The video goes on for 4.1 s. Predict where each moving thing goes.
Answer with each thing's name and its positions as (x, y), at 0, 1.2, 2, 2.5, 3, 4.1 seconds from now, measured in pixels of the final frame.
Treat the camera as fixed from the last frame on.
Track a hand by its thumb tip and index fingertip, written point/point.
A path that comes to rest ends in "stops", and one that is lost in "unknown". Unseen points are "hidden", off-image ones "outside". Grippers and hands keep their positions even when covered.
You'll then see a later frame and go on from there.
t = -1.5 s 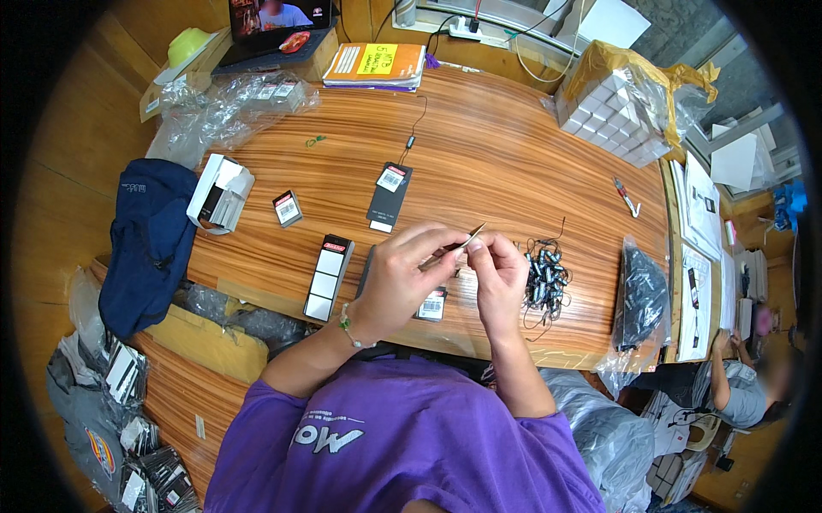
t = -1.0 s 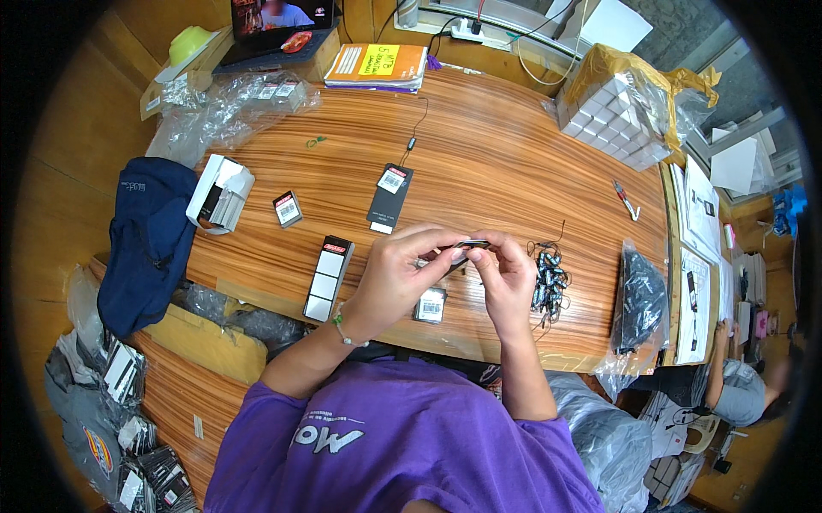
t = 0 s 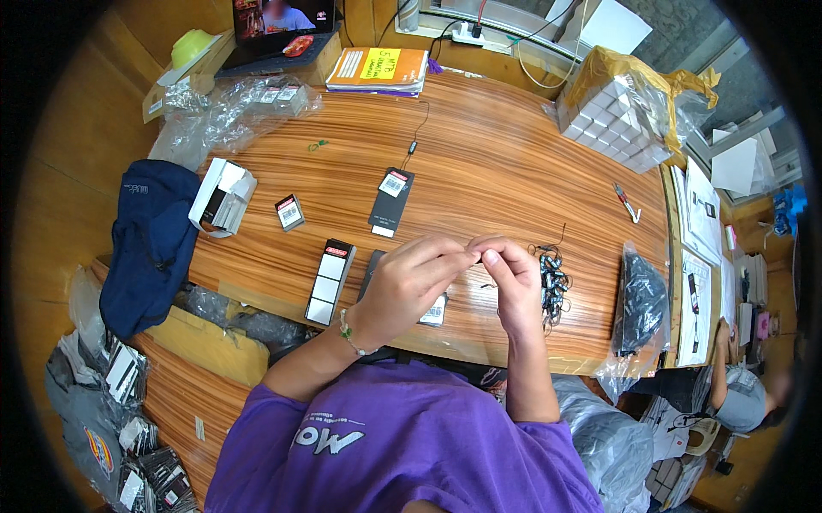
black hang tag with barcode label and cord: (475, 259) hidden (473, 272) (456, 275) (472, 243) (458, 252)
long white-panelled tag with red logo: (329, 281) (323, 281) (466, 257) (465, 240) (478, 248) hidden
left hand: (458, 269)/(473, 254) (329, 268)/(326, 233) (463, 265)/(466, 247) (467, 257)/(480, 243) (457, 252)/(461, 245) (457, 230)/(458, 215)
right hand: (481, 256)/(473, 256) (572, 247)/(580, 231) (481, 251)/(496, 233) (499, 239)/(490, 235) (580, 222)/(577, 216) (500, 241)/(511, 221)

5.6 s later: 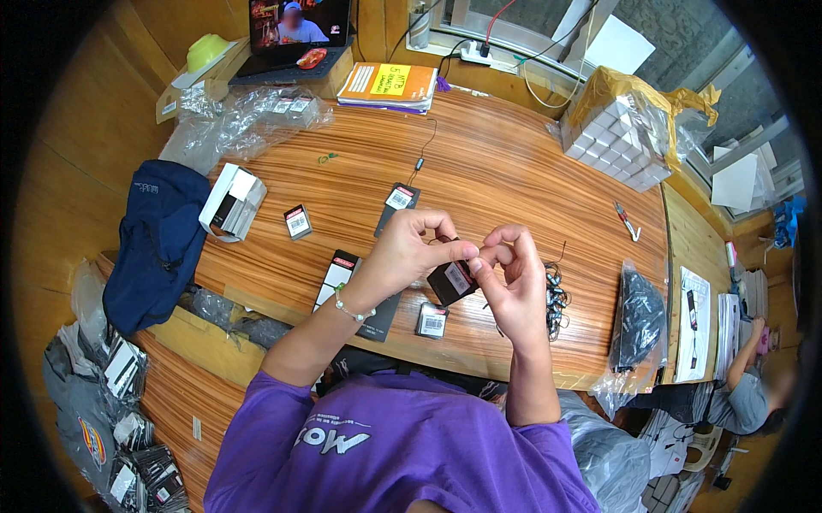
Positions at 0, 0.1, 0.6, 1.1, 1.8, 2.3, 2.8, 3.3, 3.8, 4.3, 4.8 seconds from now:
black hang tag with barcode label and cord: (452, 281) (452, 282) (443, 285) (459, 301) (461, 230) (449, 259) (420, 203) (433, 229) (434, 216) (426, 228) (429, 223)
left hand: (475, 249)/(455, 254) (472, 248)/(453, 253) (475, 256)/(458, 262) (478, 205)/(468, 180) (457, 226)/(463, 214) (461, 234)/(474, 214) (436, 172)/(444, 158) (440, 208)/(443, 195) (389, 224)/(402, 197) (391, 235)/(406, 203) (399, 230)/(416, 196)
right hand: (473, 260)/(488, 242) (471, 260)/(486, 241) (475, 266)/(486, 253) (480, 225)/(464, 240) (521, 209)/(502, 214) (517, 187)/(493, 197) (511, 110)/(489, 124) (493, 93)/(483, 107) (476, 122)/(491, 108) (428, 237)/(432, 207) (479, 170)/(479, 158)

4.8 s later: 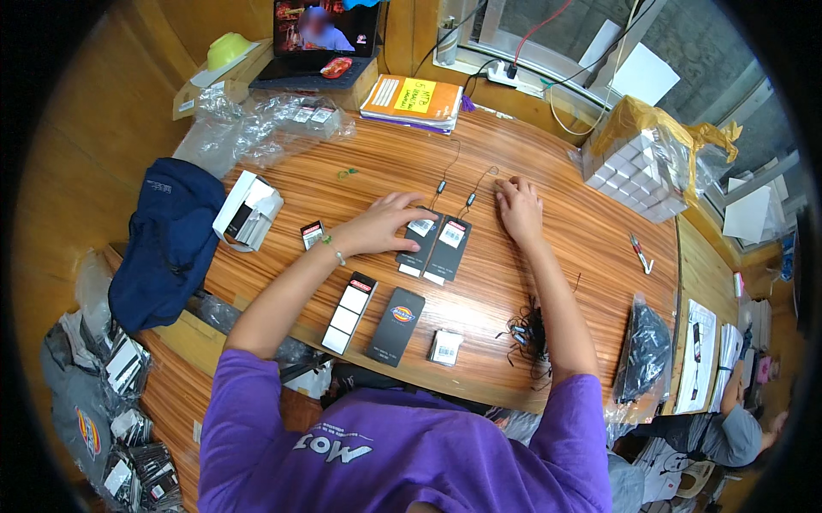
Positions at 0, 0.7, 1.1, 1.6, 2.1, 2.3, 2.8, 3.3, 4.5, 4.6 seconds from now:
black hang tag with logo: (396, 326) (396, 326) (396, 326) (396, 326) (401, 332) (433, 346) (445, 340) (481, 370) (495, 318) (495, 317)
small barcode tag: (446, 348) (446, 348) (446, 348) (446, 342) (451, 348) (438, 337) (446, 329) (481, 366) (498, 313) (498, 312)
black cord with plastic seal: hidden hidden hidden hidden hidden hidden (549, 341) (598, 325) (578, 333) (570, 334)
left hand: (416, 254)/(435, 220) (429, 264)/(446, 245) (420, 282)/(429, 248) (394, 321)/(404, 275) (400, 310)/(405, 298) (428, 324)/(431, 307) (434, 322)/(438, 304) (468, 358)/(480, 351) (487, 310)/(497, 295) (487, 308)/(496, 292)
right hand: (499, 195)/(500, 183) (515, 179)/(511, 166) (492, 269)/(492, 258) (448, 350)/(459, 325) (455, 341)/(455, 325) (444, 333)/(454, 311) (551, 346)/(557, 342) (601, 328)/(601, 323) (579, 331)/(582, 327) (570, 331)/(573, 329)

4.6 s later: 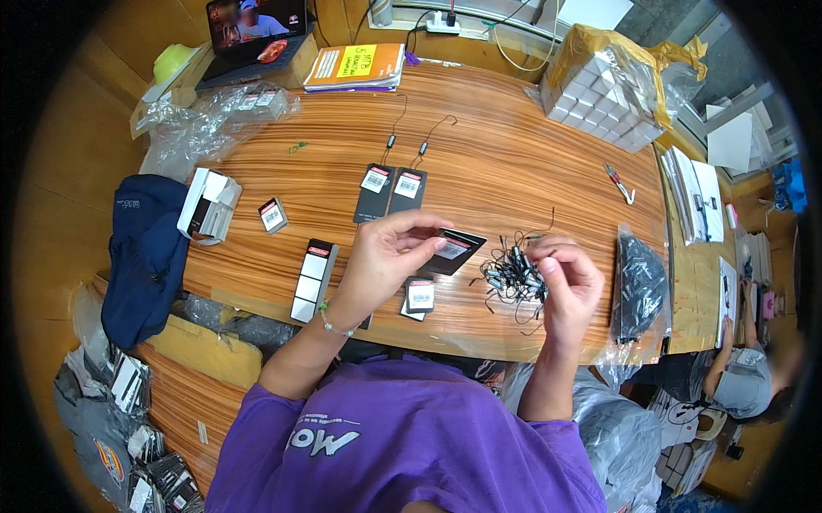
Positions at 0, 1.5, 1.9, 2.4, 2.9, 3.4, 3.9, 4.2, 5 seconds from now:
black hang tag with logo: (452, 254) (454, 233) (456, 233) (455, 247) (458, 239) (455, 243) hidden hidden hidden
black cord with plastic seal: (538, 262) hidden hidden (469, 274) (469, 272) (469, 274) hidden hidden hidden
left hand: (442, 245)/(449, 227) (453, 239)/(459, 221) (453, 242)/(460, 223) (455, 237)/(461, 224) (454, 239)/(461, 223) (458, 240)/(465, 224) (460, 262)/(486, 243) (460, 277)/(486, 264) (317, 268)/(318, 228)
right hand: (538, 258)/(540, 256) (466, 240)/(470, 244) (465, 231)/(459, 243) (465, 240)/(472, 235) (467, 239)/(471, 231) (471, 240)/(473, 236) (490, 241)/(483, 243) (496, 224)/(488, 229) (569, 214)/(575, 194)

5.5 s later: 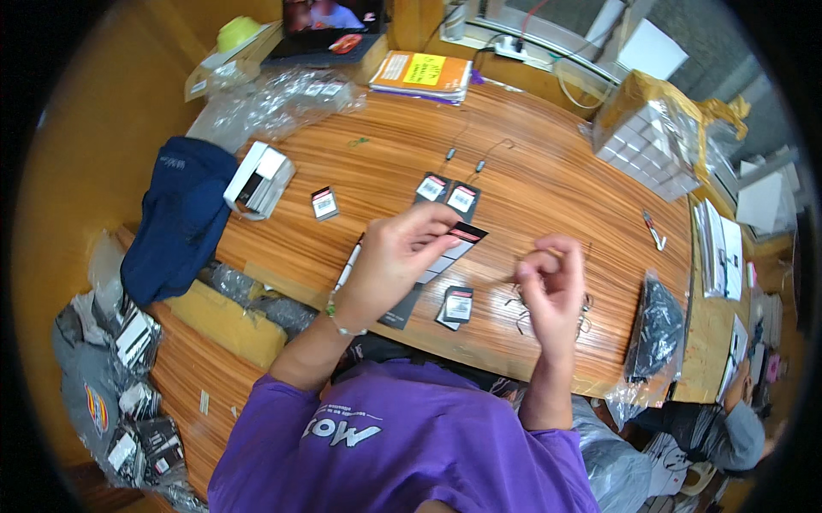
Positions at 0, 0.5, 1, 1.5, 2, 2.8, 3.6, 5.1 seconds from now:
black hang tag with logo: hidden (517, 292) (506, 297) (503, 292) (496, 287) (484, 279) (503, 251) (492, 287)
long white-panelled tag with red logo: (447, 253) (526, 259) (518, 257) (508, 223) (508, 232) (510, 292) hidden hidden
black cord with plastic seal: hidden hidden hidden hidden hidden (546, 255) hidden (511, 265)
left hand: (451, 246)/(454, 221) (513, 265)/(518, 251) (507, 266)/(514, 250) (520, 275)/(537, 266) (511, 267)/(525, 264) (508, 258)/(511, 249) (507, 252)/(504, 233) (509, 273)/(492, 258)
right hand: (523, 265)/(538, 244) (530, 266)/(548, 242) (526, 259)/(546, 240) (548, 261)/(547, 255) (581, 248)/(580, 246) (577, 240)/(569, 237) (590, 251)/(588, 238) (524, 266)/(538, 253)

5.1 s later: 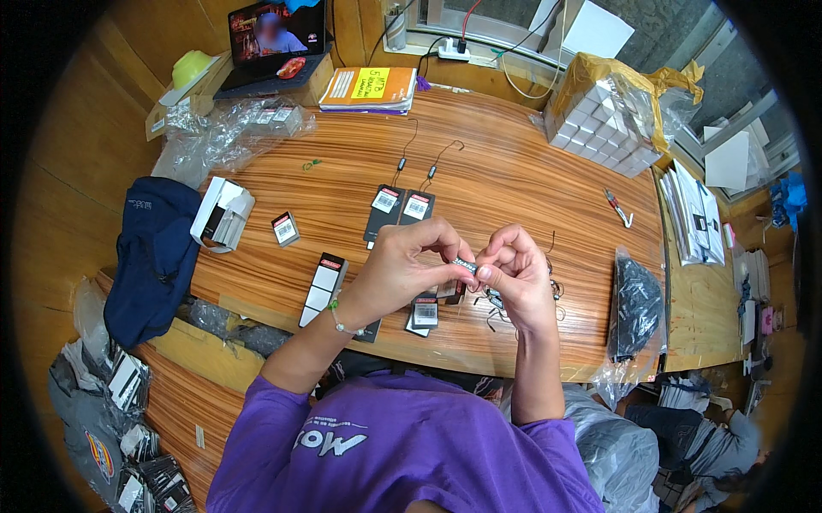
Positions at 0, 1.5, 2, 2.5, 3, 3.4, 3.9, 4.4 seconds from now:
black hang tag with logo: (448, 290) (466, 288) (452, 251) (396, 211) (378, 204) (381, 215) stops
small barcode tag: hidden (462, 275) (461, 232) (405, 190) (384, 184) (386, 197) stops
black cord with plastic seal: (465, 265) (441, 222) (479, 198) (443, 148) (416, 141) (407, 158) (407, 174) (406, 169)
left hand: (464, 275)/(444, 262) (444, 232)/(440, 214) (453, 232)/(455, 201) (404, 194)/(413, 167) (386, 188)/(391, 170) (386, 202)/(389, 185) (377, 205)/(378, 187) (363, 270)/(362, 234)
right hand: (478, 265)/(491, 250) (460, 276)/(461, 253) (475, 200)/(461, 205) (454, 133)/(438, 137) (448, 87)/(436, 87) (431, 88)/(424, 91) (417, 117)/(413, 122) (436, 120)/(437, 110)

